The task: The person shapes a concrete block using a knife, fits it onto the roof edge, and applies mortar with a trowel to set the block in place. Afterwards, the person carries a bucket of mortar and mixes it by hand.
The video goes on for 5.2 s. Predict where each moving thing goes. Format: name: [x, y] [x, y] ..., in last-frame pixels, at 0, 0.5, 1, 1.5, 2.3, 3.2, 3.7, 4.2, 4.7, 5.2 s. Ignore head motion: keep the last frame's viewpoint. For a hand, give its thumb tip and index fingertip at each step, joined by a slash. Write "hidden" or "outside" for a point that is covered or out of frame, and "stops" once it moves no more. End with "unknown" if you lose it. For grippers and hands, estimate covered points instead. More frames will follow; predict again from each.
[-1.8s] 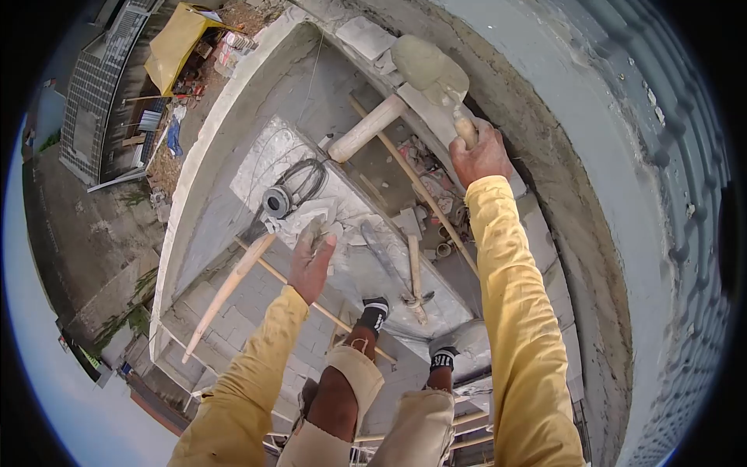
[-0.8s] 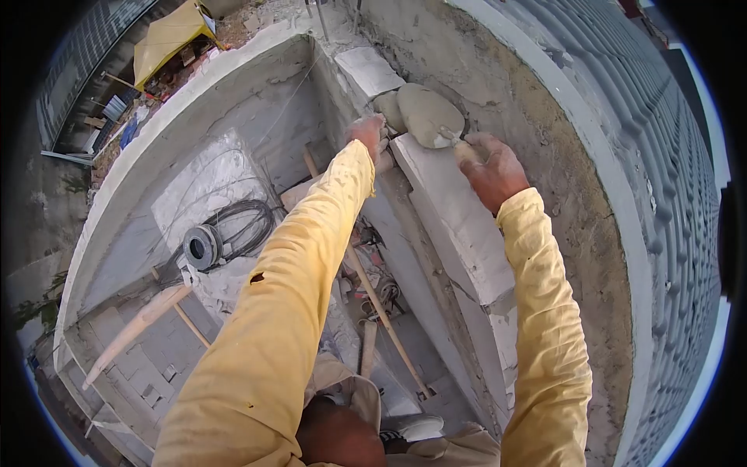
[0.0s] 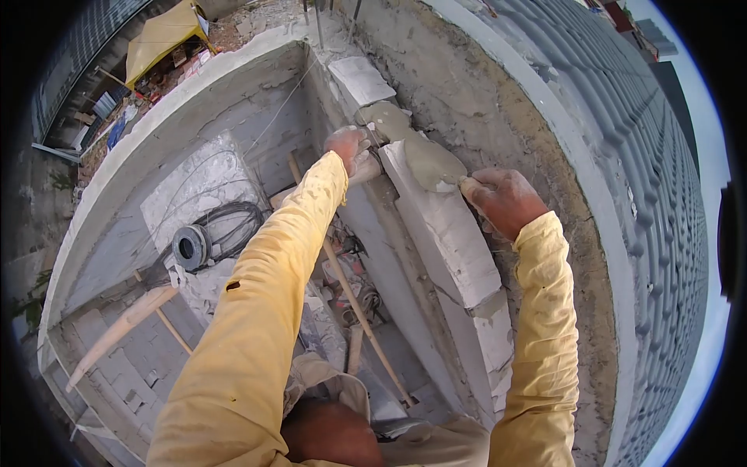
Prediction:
steel trowel with wooden handle: [441, 172] [387, 151] [369, 137] [375, 151] [526, 368] outside hidden hidden hidden hidden
left hand: [363, 131]/[362, 127] [318, 175]/[308, 165] [320, 186]/[311, 176] [322, 187]/[315, 178] [358, 273]/[348, 249] [419, 269]/[439, 236] [463, 309]/[505, 283] [466, 301]/[504, 278] stops
right hand: [471, 184]/[469, 189] [394, 209]/[410, 184] [334, 188]/[372, 163] [342, 204]/[381, 179] [504, 412]/[520, 399] outside outside outside outside outside

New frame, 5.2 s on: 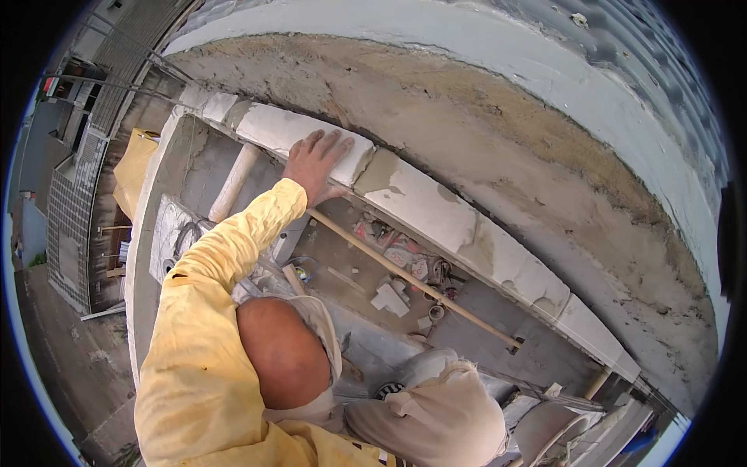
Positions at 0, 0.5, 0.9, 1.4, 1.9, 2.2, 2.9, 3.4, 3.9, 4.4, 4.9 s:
steel trowel with wooden handle: hidden [490, 234] [413, 175] [397, 190] [430, 212] [412, 194] [427, 200] [424, 189] [251, 118] [235, 117] [237, 110]
left hand: [342, 190]/[349, 138] [341, 189]/[348, 139] [342, 188]/[348, 139] [341, 190]/[339, 139] [338, 189]/[341, 138] [338, 186]/[341, 138] [340, 187]/[339, 139] [335, 196]/[335, 141] [323, 202]/[319, 139] [324, 200]/[318, 139] [319, 196]/[314, 145]
right hand: [565, 457]/[559, 455] [507, 318]/[513, 286] [441, 232]/[448, 201] [429, 233]/[434, 209] [454, 255]/[460, 238] [435, 222]/[440, 219] [458, 241]/[462, 230] [458, 237]/[465, 212] [266, 118]/[280, 112] [240, 111]/[255, 102] [276, 121]/[259, 105]

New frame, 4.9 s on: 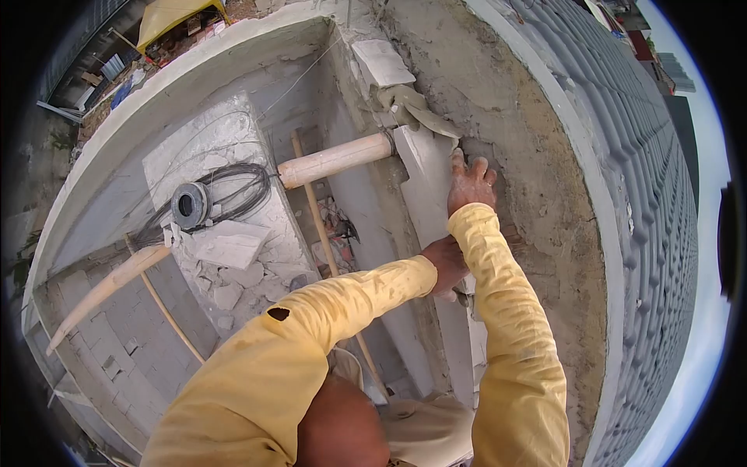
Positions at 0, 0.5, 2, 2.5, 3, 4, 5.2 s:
steel trowel with wooden handle: [439, 126] [514, 207] [496, 288] [487, 295] [483, 290] [464, 282] [460, 300]
small white block fragment: hidden hidden [335, 238] [427, 104] [410, 97] [231, 302] [394, 103]
left hand: [454, 297]/[484, 256] [461, 304]/[486, 268] [314, 255]/[296, 235] [424, 102]/[406, 85] [407, 94]/[394, 81] [237, 310]/[217, 289] [397, 94]/[392, 83]
right hand: [468, 191]/[465, 153] [509, 273]/[517, 241] [484, 353]/[502, 327] [478, 362]/[495, 334] [473, 356]/[488, 327] [466, 348]/[477, 320] [461, 361]/[475, 331]

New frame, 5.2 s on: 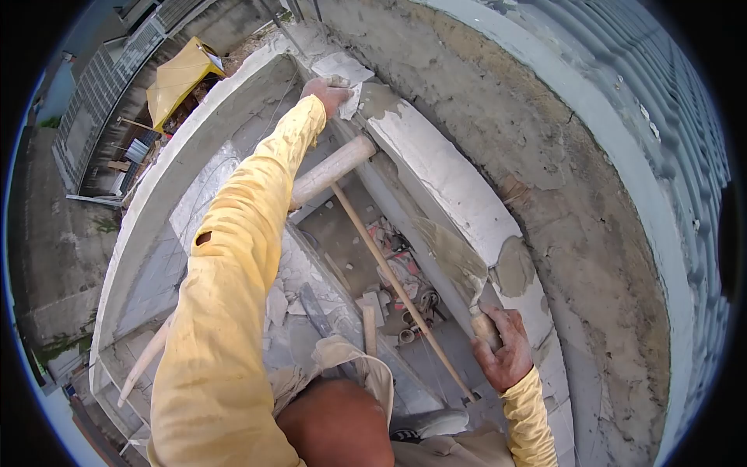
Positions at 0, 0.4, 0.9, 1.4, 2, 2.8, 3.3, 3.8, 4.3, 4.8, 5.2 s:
steel trowel with wooden handle: [462, 273] [469, 271] [457, 269] [470, 261] [476, 251] [495, 228] [510, 235] [517, 249] [528, 289] [551, 331] [572, 358]
small white block fragment: [349, 102] [384, 101] stops
left hand: [348, 93]/[343, 86] [382, 91]/[373, 84] [382, 101]/[379, 96] [351, 102]/[338, 101] [403, 145]/[372, 141] [408, 142]/[382, 140] [409, 140]/[400, 140] [408, 141]/[399, 140] [412, 145]/[395, 146] [425, 166]/[412, 160] [469, 217]/[450, 219]
right hand: [480, 345]/[488, 306] [483, 347]/[492, 309] [474, 344]/[482, 307] [485, 342]/[494, 305] [485, 337]/[497, 301] [508, 307]/[515, 269] [519, 311]/[528, 278] [526, 317]/[538, 286] [536, 349]/[536, 330] [550, 386]/[549, 368] [565, 402]/[562, 388]

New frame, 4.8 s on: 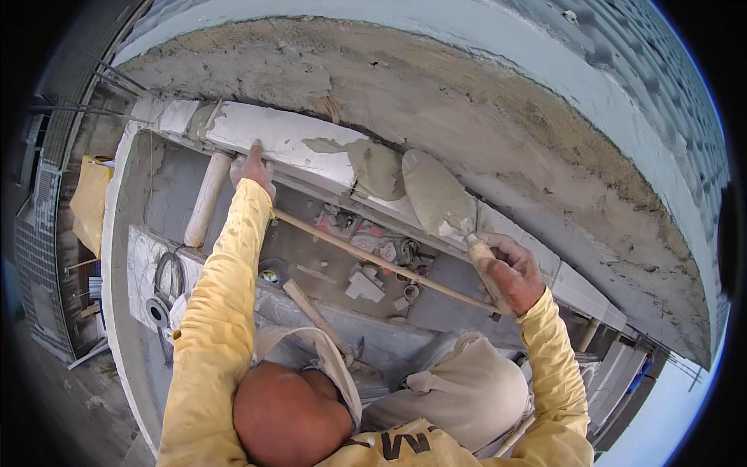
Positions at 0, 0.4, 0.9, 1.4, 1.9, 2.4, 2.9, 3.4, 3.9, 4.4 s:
steel trowel with wooden handle: [445, 204] [493, 218] [548, 371] [529, 444] [562, 426] [558, 453] [572, 435] [573, 406] [592, 409] [591, 446]
white mortar bucket: hidden [571, 393] [571, 393] [571, 393] [571, 393] [571, 393] [571, 393] [570, 396] [586, 397] [594, 432]
left hand: [261, 143]/[255, 145] [298, 157]/[300, 169] [446, 249]/[384, 246] unknown
right hand: [484, 261]/[475, 243] [518, 269]/[510, 256] [552, 430]/[547, 414] [519, 463]/[517, 462] [560, 447]/[550, 447] [549, 463]/[540, 466] [568, 450]/[558, 451] [566, 423]/[559, 424] [586, 424]/[580, 422] [589, 460]/[583, 456]

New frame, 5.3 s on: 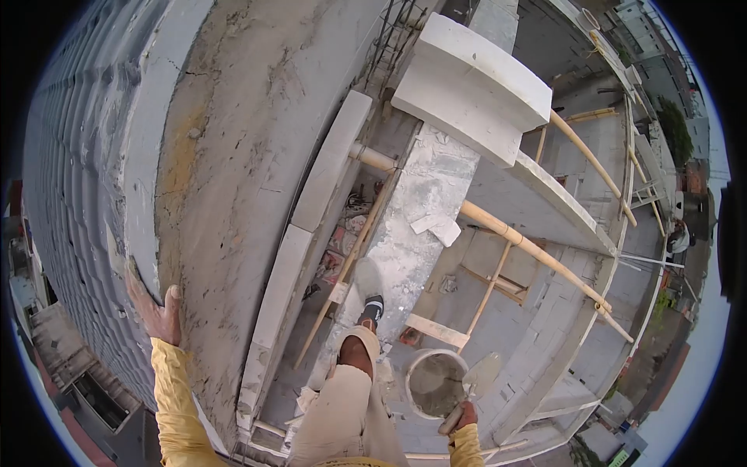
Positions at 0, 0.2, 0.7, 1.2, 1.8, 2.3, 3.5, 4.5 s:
steel trowel with wooden handle: [479, 381] [501, 326] [631, 173] [626, 120] [655, 130] [664, 126] hidden hidden
white mortar bucket: [438, 383] [453, 324] [547, 178] [580, 147] [610, 125] [620, 123] outside hidden
right hand: [466, 403]/[464, 402] [486, 352]/[481, 352] [631, 220]/[620, 214] [626, 140]/[618, 143] [653, 135]/[646, 138] [661, 127]/[657, 130] unknown

